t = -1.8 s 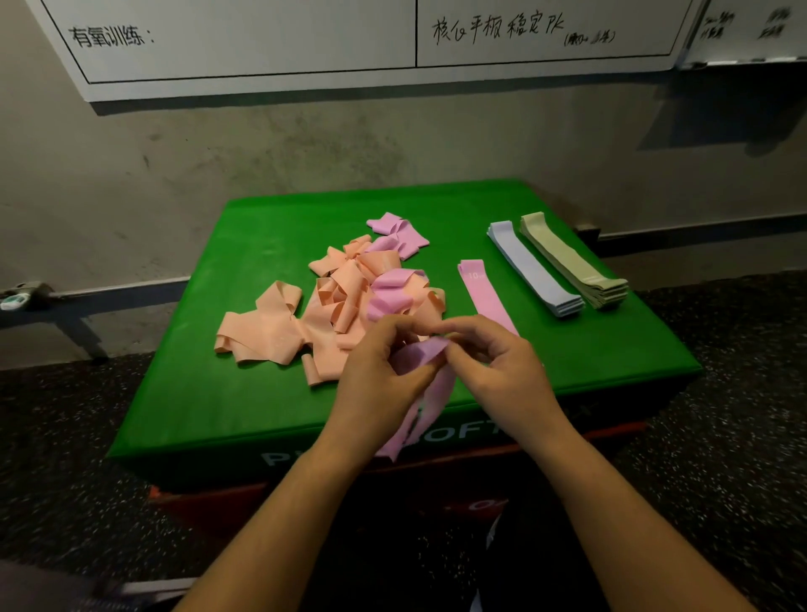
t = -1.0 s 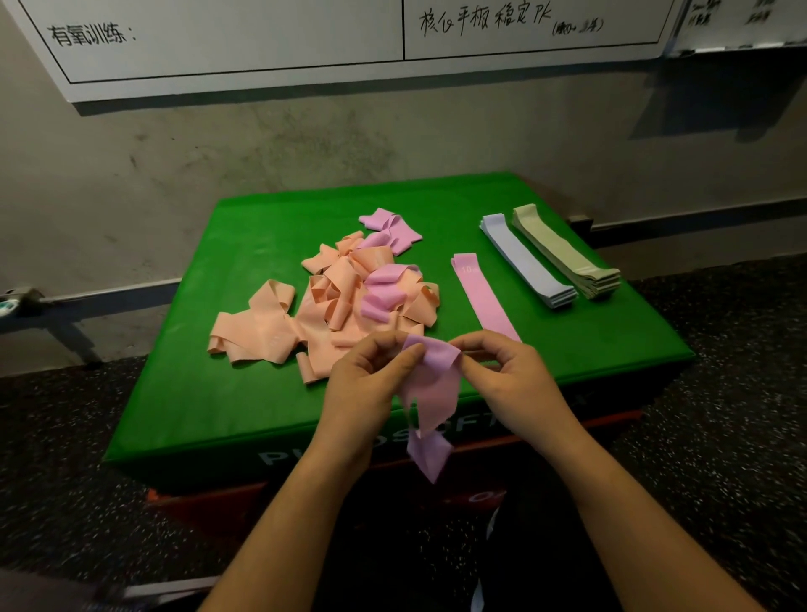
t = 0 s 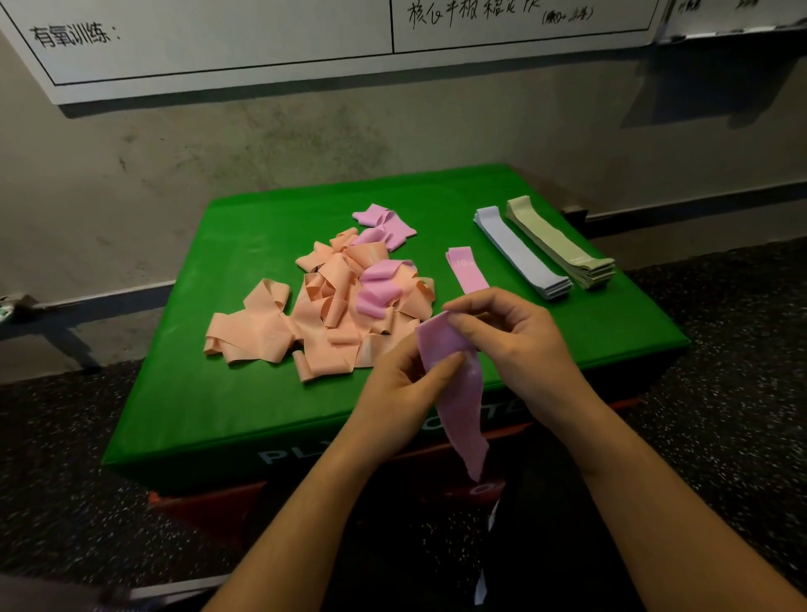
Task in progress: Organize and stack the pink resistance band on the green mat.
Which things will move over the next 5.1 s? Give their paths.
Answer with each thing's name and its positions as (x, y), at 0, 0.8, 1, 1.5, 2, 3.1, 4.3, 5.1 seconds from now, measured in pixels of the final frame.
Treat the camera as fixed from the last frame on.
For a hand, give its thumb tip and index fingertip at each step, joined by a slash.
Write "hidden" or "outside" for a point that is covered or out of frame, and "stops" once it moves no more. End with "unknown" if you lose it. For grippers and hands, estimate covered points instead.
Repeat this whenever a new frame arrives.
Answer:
pink resistance band: (458, 394) (452, 306) (454, 304) (469, 289) (487, 272) (483, 308) (482, 301) (482, 301)
left hand: (460, 354)/(466, 330) (432, 255)/(445, 257) (419, 237)/(421, 236) (434, 223)/(436, 217) (451, 225)/(447, 216) (456, 253)/(452, 250) (373, 317)/(371, 308) (378, 317)/(356, 286)
right hand: (452, 321)/(447, 313) (473, 344)/(479, 309) (491, 351)/(502, 322) (526, 364)/(507, 339) (530, 328)/(525, 322) (516, 358)/(510, 350) (496, 307)/(489, 299) (369, 297)/(369, 295)

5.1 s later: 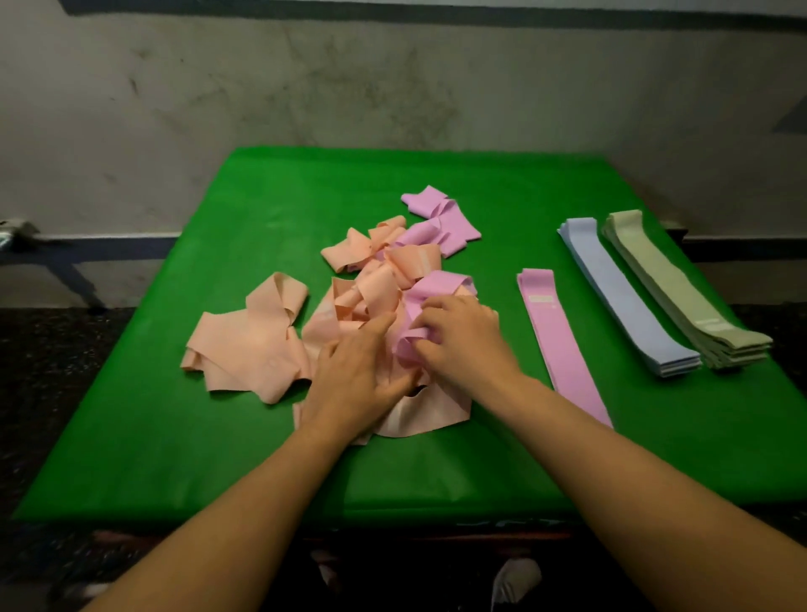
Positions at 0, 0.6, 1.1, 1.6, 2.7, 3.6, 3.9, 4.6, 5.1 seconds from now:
pink resistance band: (422, 307) (428, 377) (451, 354) (502, 437) (488, 562) (505, 597) outside outside (630, 585)
left hand: (420, 366)/(395, 313) (390, 377)/(405, 361) (387, 366)/(379, 345) (445, 454)/(433, 446) (458, 467)/(424, 484) (475, 525)/(451, 553) (519, 519)/(464, 477) (519, 462)/(535, 476) (599, 461)/(623, 453)
right hand: (412, 335)/(411, 328) (451, 352)/(428, 329) (549, 357)/(530, 352) (618, 412)/(592, 411) (520, 588)/(486, 448) (511, 460)/(513, 459) (528, 462)/(534, 474) (578, 476)/(574, 469) (636, 408)/(621, 409)

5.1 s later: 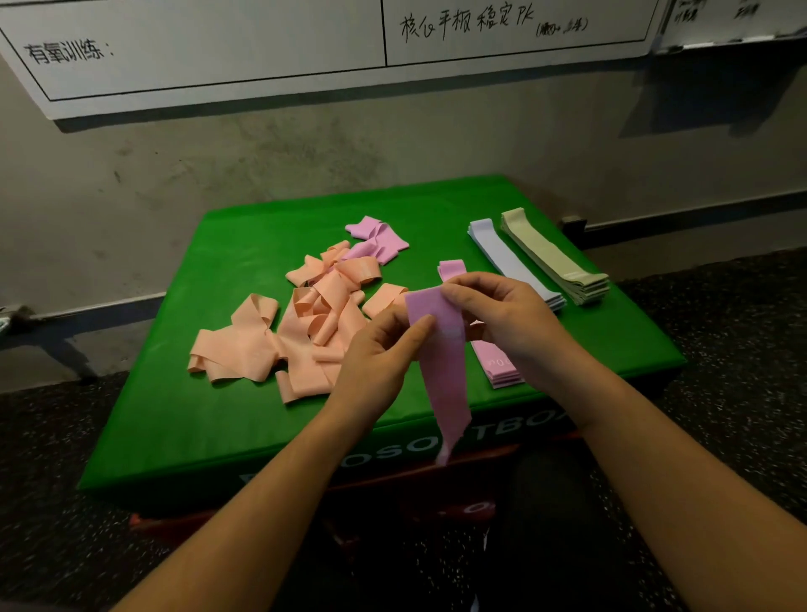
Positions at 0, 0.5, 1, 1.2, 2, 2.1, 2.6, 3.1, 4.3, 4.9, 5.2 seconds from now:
pink resistance band: (444, 368) (473, 347) (474, 312) (479, 293) (494, 284) (492, 294) (488, 311) (468, 310) stops
pink resistance band: (375, 247) (375, 247) (375, 247) (375, 247) (375, 247) (375, 247) (375, 247) (375, 247) (361, 250) (387, 257) (408, 257)
left hand: (428, 319)/(441, 315) (444, 289)/(454, 278) (419, 246)/(437, 244) (420, 238)/(425, 235) (449, 243)/(450, 240) (452, 249)/(452, 247) (453, 265)/(447, 262) (415, 250)/(414, 251) (368, 285)/(352, 251) (368, 286)/(364, 270) (381, 285)/(381, 265)
right hand: (445, 292)/(438, 294) (472, 292)/(469, 300) (481, 352)/(481, 330) (500, 344)/(505, 320) (518, 345)/(508, 337) (514, 351)/(503, 345) (504, 373)/(499, 371) (482, 316)/(476, 322) (380, 260)/(382, 259) (403, 249)/(389, 247) (411, 243)/(407, 242)

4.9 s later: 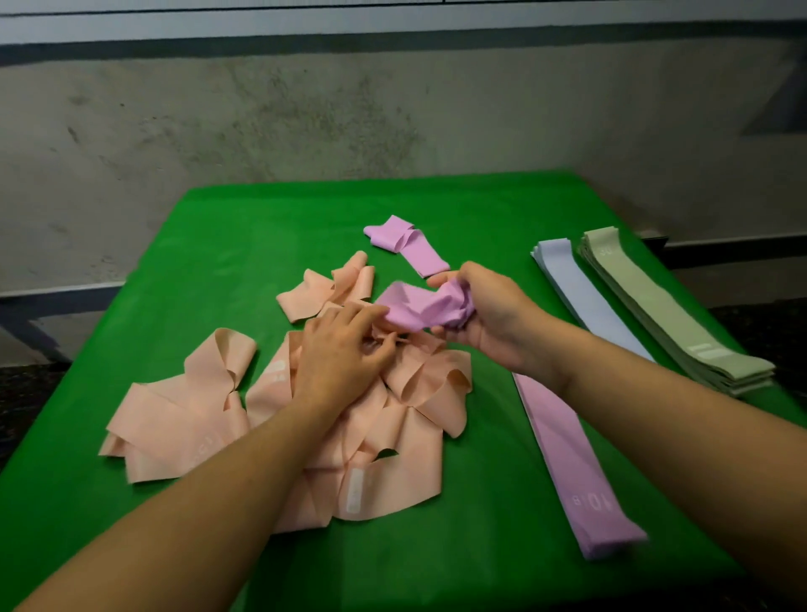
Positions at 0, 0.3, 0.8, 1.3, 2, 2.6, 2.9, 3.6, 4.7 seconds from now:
pink resistance band: (426, 305) (466, 320) (458, 410) (479, 510) outside outside outside outside outside
left hand: (391, 336)/(386, 307) (411, 344)/(414, 307) (460, 354)/(469, 355) (383, 467)/(341, 552) outside (287, 550)/(272, 582) (341, 545)/(355, 563) outside/(641, 609) (316, 438)/(337, 419)
right hand: (452, 291)/(429, 287) (472, 295)/(467, 296) (511, 317)/(501, 313) outside/(618, 603) outside outside outside outside outside

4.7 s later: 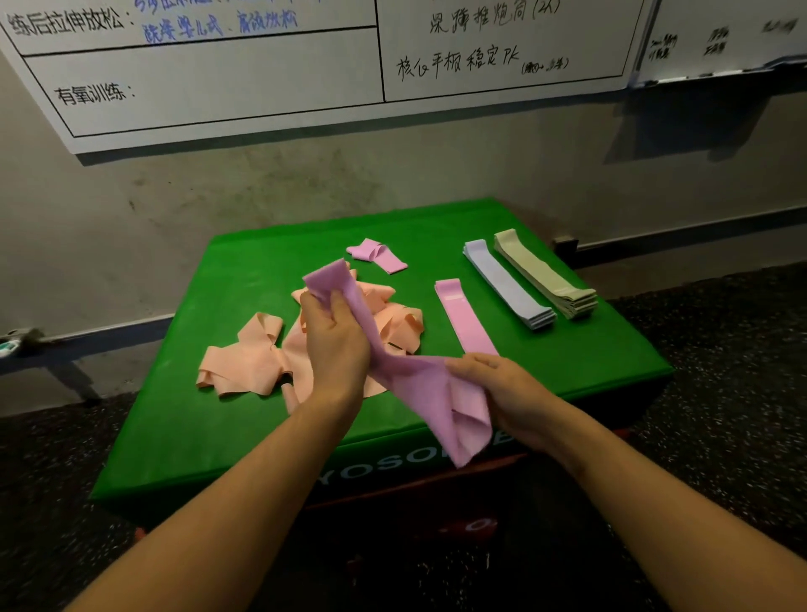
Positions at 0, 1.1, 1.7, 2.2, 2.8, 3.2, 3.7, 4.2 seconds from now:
pink resistance band: (403, 368) (381, 356) (413, 326) (451, 304) (472, 327) (474, 336) (479, 347) (479, 347)
left hand: (335, 288)/(342, 283) (309, 302)/(309, 295) (350, 274)/(348, 272) (402, 261)/(399, 260) (445, 282)/(442, 276) (455, 279)/(451, 278) (433, 277)/(430, 274) (372, 301)/(371, 293)
right hand: (439, 366)/(448, 383) (468, 406)/(458, 378) (482, 380)/(478, 382) (529, 364)/(501, 348) (503, 372)/(493, 369) (497, 386)/(490, 385) (489, 349)/(480, 350) (425, 292)/(415, 291)

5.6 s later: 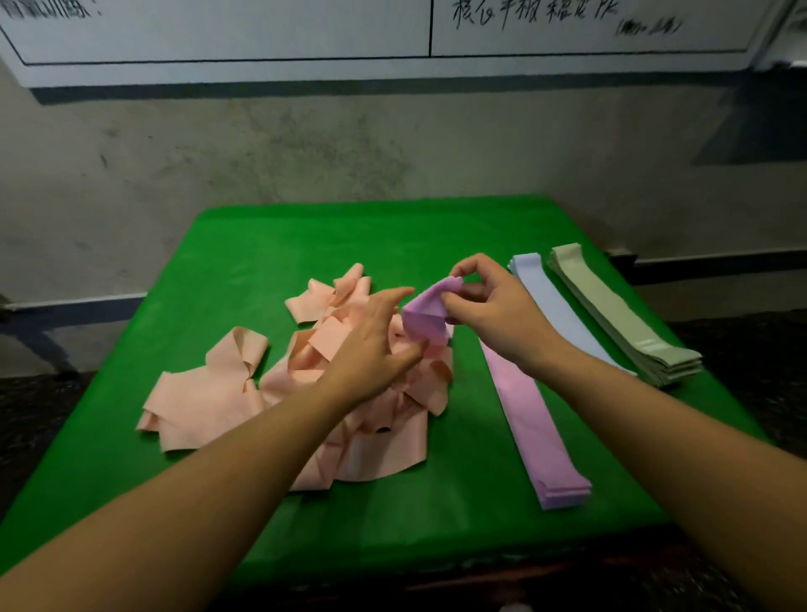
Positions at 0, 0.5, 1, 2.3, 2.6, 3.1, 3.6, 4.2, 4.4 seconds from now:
pink resistance band: (430, 309) (451, 364) (438, 491) outside (468, 487) (448, 454) (482, 415) (539, 370) (532, 376)
left hand: (424, 343)/(412, 292) (450, 306)/(458, 306) (448, 394)/(447, 392) (475, 503)/(541, 525) (403, 398)/(432, 391) (353, 336)/(361, 320) (431, 318)/(424, 298) (491, 298)/(486, 288) (501, 300)/(496, 291)
right hand: (448, 300)/(449, 286) (479, 302)/(476, 293) (500, 401)/(507, 360) (518, 534)/(513, 469) (512, 572)/(511, 583) (555, 599)/(559, 543) (615, 594)/(568, 559) (629, 478)/(608, 461) (590, 460)/(576, 443)

